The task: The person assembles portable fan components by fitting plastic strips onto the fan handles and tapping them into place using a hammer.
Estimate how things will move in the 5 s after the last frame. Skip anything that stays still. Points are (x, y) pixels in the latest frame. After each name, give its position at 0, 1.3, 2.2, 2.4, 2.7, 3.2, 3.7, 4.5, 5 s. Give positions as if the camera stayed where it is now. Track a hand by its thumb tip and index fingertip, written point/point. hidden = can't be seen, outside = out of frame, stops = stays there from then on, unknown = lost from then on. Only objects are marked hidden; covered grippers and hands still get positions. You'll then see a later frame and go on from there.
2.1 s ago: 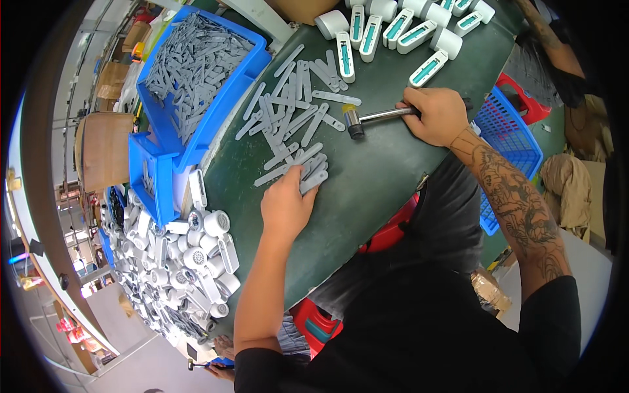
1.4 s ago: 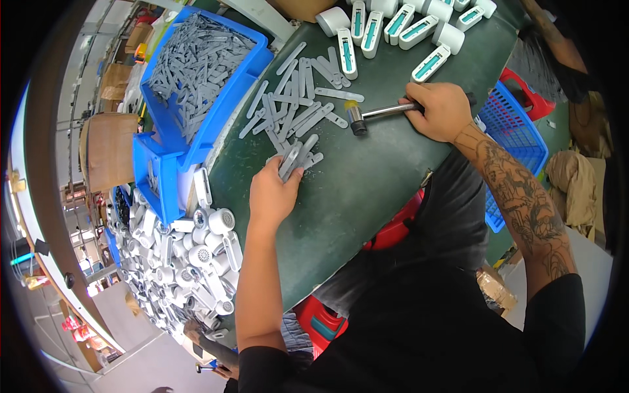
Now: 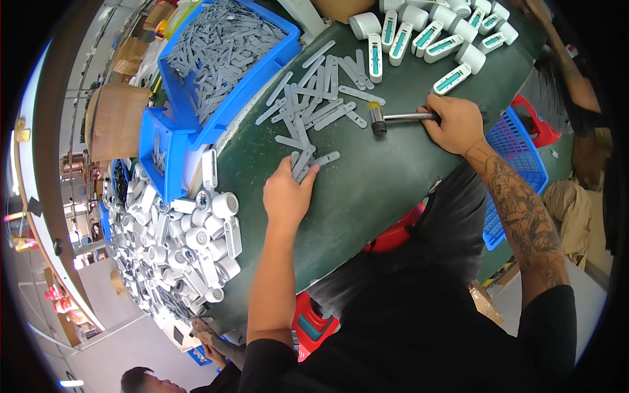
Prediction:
small mallet hammer: (406, 118) (408, 119) (404, 120) (399, 120) (419, 114) (501, 17) (488, 49) (380, 117) (416, 145)
bunch of gray plastic strips: (302, 164) (120, 152) hidden hidden hidden hidden hidden hidden hidden
white portable fan: hidden (495, 78) (495, 78) (495, 78) (495, 78) (495, 78) (484, 83) (380, 156) (378, 156)
gray plastic strip: hidden hidden hidden (328, 119) (328, 144) (366, 116) (357, 132) (360, 171) (361, 169)
left hand: (311, 165)/(292, 160) (135, 134)/(130, 147) (346, 94)/(338, 92) (331, 120)/(325, 114) (335, 149)/(333, 143) (374, 137)/(374, 122) (359, 131)/(358, 124) (370, 162)/(368, 152) (370, 163)/(364, 162)
right hand: (425, 117)/(433, 112) (429, 119)/(437, 115) (420, 119)/(432, 117) (418, 117)/(426, 114) (440, 106)/(445, 102) (501, 30)/(506, 30) (489, 64)/(492, 55) (383, 146)/(398, 120) (438, 177)/(432, 151)

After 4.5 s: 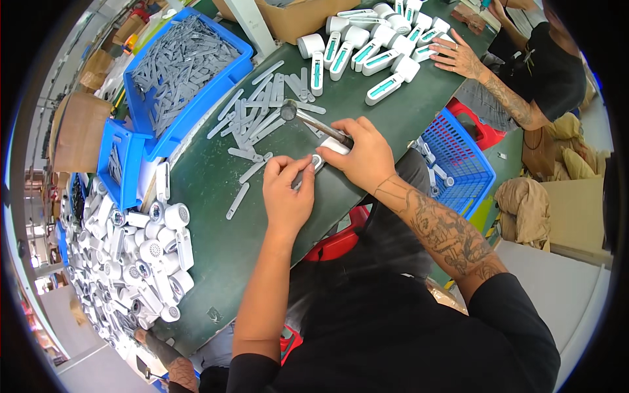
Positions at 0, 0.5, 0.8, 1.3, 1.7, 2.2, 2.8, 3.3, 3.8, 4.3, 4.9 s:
small mallet hammer: (319, 126) (351, 144) (346, 157) (325, 181) (316, 178) (382, 74) (390, 89) (293, 150) (285, 139) (283, 140) (321, 177)
white portable fan: (319, 159) (318, 160) (321, 158) (316, 164) (313, 162) (268, 227) (195, 273) stops
white portable fan: (390, 84) (390, 84) (390, 84) (390, 84) (390, 84) (390, 84) (371, 143) (299, 204) (291, 186) stops
gray plastic strip: (302, 175) (303, 174) (305, 173) (301, 178) (302, 177) (261, 242) (196, 288) stops
gray plastic strip: (237, 200) (237, 200) (237, 200) (237, 200) (237, 200) (237, 200) (240, 197) (231, 176) (271, 187) (278, 195) (281, 193)
left hand: (311, 167)/(309, 158) (311, 168)/(305, 168) (312, 168)/(306, 169) (303, 189)/(292, 182) (306, 187)/(288, 175) (261, 259)/(251, 247) (248, 215)/(237, 207) (232, 183)/(222, 177) (269, 192)/(269, 181) (289, 188)/(286, 182) (291, 188)/(275, 174)
right hand: (323, 152)/(337, 128) (374, 171)/(366, 147) (368, 181)/(361, 156) (357, 190)/(342, 164) (348, 202)/(329, 178) (388, 98)/(390, 80) (389, 117)/(398, 108) (306, 176)/(314, 159) (296, 168)/(307, 152) (295, 165)/(307, 150) (344, 199)/(332, 181)

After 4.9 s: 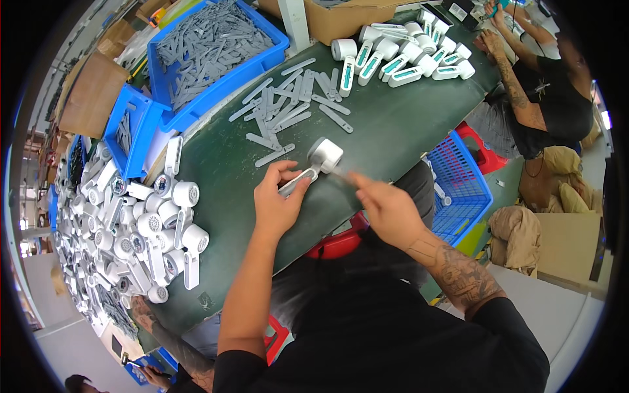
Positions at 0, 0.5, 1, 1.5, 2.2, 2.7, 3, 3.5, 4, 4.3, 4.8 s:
small mallet hammer: (339, 173) (319, 192) (296, 201) (417, 79) (412, 110) (351, 118) (343, 118) (361, 124) (370, 160) (390, 136) (347, 168)
white portable fan: (310, 172) (303, 172) (297, 172) (237, 227) (190, 255) stops
white portable fan: (411, 74) (411, 74) (411, 74) (411, 74) (394, 143) (349, 154) (347, 153) (343, 153) (343, 153) (337, 154) (335, 153)
gray plastic strip: (297, 183) (291, 185) (293, 181) (230, 239) hidden hidden hidden hidden hidden hidden hidden
gray plastic strip: (335, 118) (335, 118) (335, 118) (335, 118) (335, 118) (335, 152) (331, 160) (329, 159) (329, 159) (325, 162) (320, 164)
left hand: (306, 180)/(293, 164) (295, 194)/(287, 187) (303, 192)/(273, 167) (227, 248)/(220, 241) (321, 147)/(324, 141) (336, 154)/(340, 144) (337, 160)/(340, 151) (339, 161)/(335, 142) (341, 160)/(331, 138) (323, 171)/(315, 156) (324, 174)/(310, 159)
right hand: (358, 197)/(349, 178) (347, 205)/(333, 185) (326, 216)/(312, 195) (410, 86)/(414, 83) (413, 129)/(417, 117) (356, 142)/(366, 130) (349, 142)/(358, 131) (380, 148)/(376, 125) (392, 178)/(388, 153) (402, 168)/(398, 135) (370, 191)/(362, 168)

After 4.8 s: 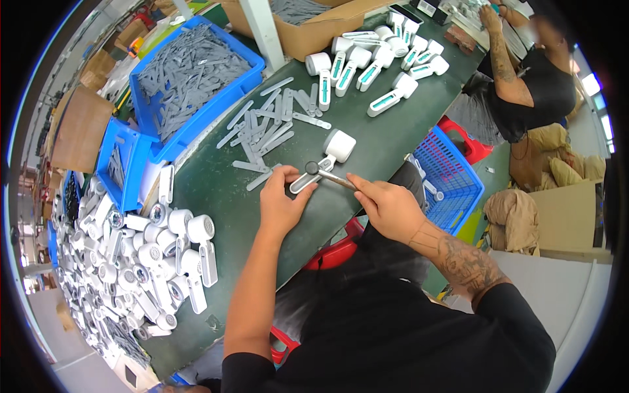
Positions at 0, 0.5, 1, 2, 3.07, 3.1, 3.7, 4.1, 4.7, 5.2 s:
small mallet hammer: (335, 179) (366, 106) (393, 77) (306, 142) (340, 174) (339, 174) (327, 194) (323, 190) (381, 35) (375, 135)
white portable fan: (321, 165) (303, 179) (221, 240) (219, 244) stops
white portable fan: (392, 97) (392, 97) (382, 112) (320, 173) (318, 171) (317, 172) (313, 176) (308, 172) (203, 176) (203, 177)
white portable fan: (374, 71) (374, 71) (374, 71) (374, 71) (374, 71) (374, 71) (374, 71) (374, 71) (372, 76) (363, 183)
gray plastic strip: (309, 178) (295, 193) (222, 255) (219, 261) (219, 261) (219, 261) (219, 261) (219, 261) hidden hidden
gray plastic strip: hidden hidden hidden (305, 186) (306, 186) (305, 186) (301, 190) (296, 188) (201, 189) (201, 190)
left hand: (314, 187)/(298, 174) (295, 204)/(286, 188) (226, 243)/(218, 241) (313, 180)/(311, 174) (317, 183)/(309, 179) (316, 185)/(308, 179) (303, 199)/(290, 193) (298, 198)/(285, 179) (195, 201)/(187, 195) (271, 184)/(263, 178)
right hand: (359, 198)/(349, 177) (375, 135)/(377, 120) (398, 95)/(398, 85) (322, 160)/(321, 144) (367, 195)/(356, 171) (365, 195)/(353, 172) (354, 209)/(339, 184) (346, 207)/(334, 179) (373, 51)/(382, 49) (372, 157)/(379, 142)

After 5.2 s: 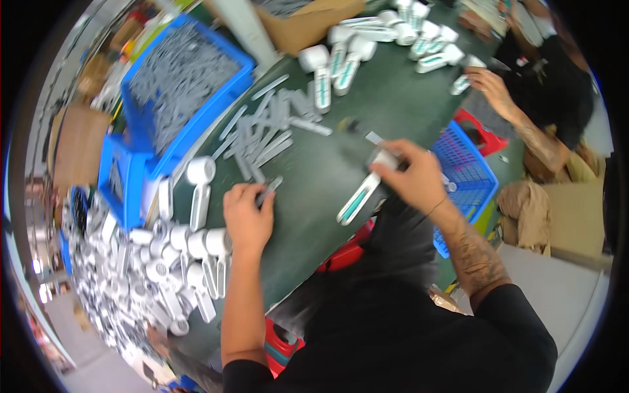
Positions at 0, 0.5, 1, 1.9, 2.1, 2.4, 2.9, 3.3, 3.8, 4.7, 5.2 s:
small mallet hammer: (377, 141) (293, 156) (299, 146) (332, 192) (335, 192) (344, 179) (320, 206) (341, 168) (408, 91) (312, 145) (298, 146)
white portable fan: (366, 192) (303, 196) (308, 185) (307, 191) (307, 190) (302, 196) (305, 194) (301, 201) (237, 268) (235, 272) (235, 272)
white portable fan: (465, 79) (465, 79) (465, 79) (465, 79) (465, 79) (465, 79) (465, 79) (465, 79) (371, 135) (307, 207) (302, 200)
gray plastic strip: (269, 190) (286, 186) (293, 199) (294, 202) (295, 201) (294, 205) (296, 207) (293, 213) (233, 280) (232, 285) (232, 285)
gray plastic strip: hidden hidden hidden hidden hidden hidden hidden hidden hidden (271, 199) (291, 207)
left hand: (269, 197)/(261, 191) (280, 191)/(281, 178) (296, 196)/(294, 184) (305, 196)/(294, 182) (308, 195)/(293, 181) (298, 216)/(282, 206) (301, 214)/(287, 207) (295, 226)/(283, 209) (234, 286)/(221, 285) (273, 199)/(271, 191) (292, 207)/(290, 199)
right hand: (373, 167)/(382, 148) (304, 178)/(317, 162) (308, 171)/(322, 151) (360, 206)/(351, 190) (360, 211)/(351, 194) (366, 208)/(353, 183) (349, 223)/(337, 205) (356, 190)/(355, 169) (397, 117)/(405, 115) (317, 178)/(333, 164) (304, 177)/(322, 164)

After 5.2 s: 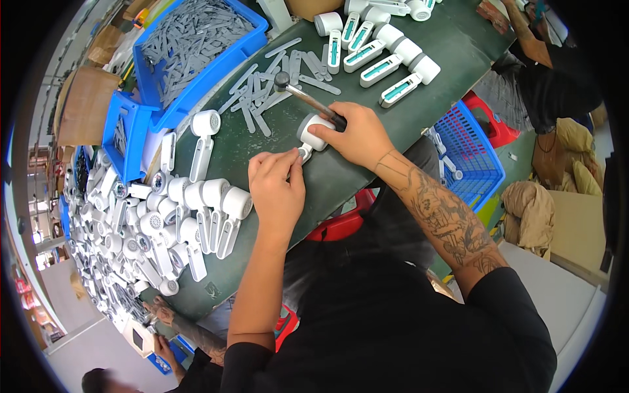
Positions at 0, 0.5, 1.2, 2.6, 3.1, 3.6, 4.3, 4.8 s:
small mallet hammer: (309, 100) (326, 141) (347, 149) (413, 44) (367, 100) (333, 97) (345, 103) (374, 109)
white portable fan: (307, 149) (302, 152) (303, 159) (152, 205) (149, 196) stops
white portable fan: (408, 84) (408, 84) (408, 84) (403, 85) (344, 151) (318, 151) (330, 156) (351, 159)
gray plastic strip: (295, 160) (292, 163) (298, 167) (152, 218) hidden hidden hidden hidden
gray plastic strip: hidden hidden hidden hidden (273, 96) (280, 126) hidden hidden
gray plastic strip: hidden hidden hidden hidden hidden (290, 114) (301, 113) (322, 91)
left hand: (296, 160)/(295, 152) (301, 160)/(289, 145) (303, 175)/(290, 169) (156, 221)/(142, 223) (274, 100)/(269, 94) (275, 132)/(277, 119) (298, 117)/(296, 106) (318, 98)/(307, 87)
right hand: (312, 130)/(331, 121) (352, 168)/(340, 144) (364, 175)/(348, 143) (419, 63)/(423, 55) (362, 136)/(377, 114) (332, 133)/(345, 110) (346, 138)/(358, 115) (371, 144)/(385, 122)

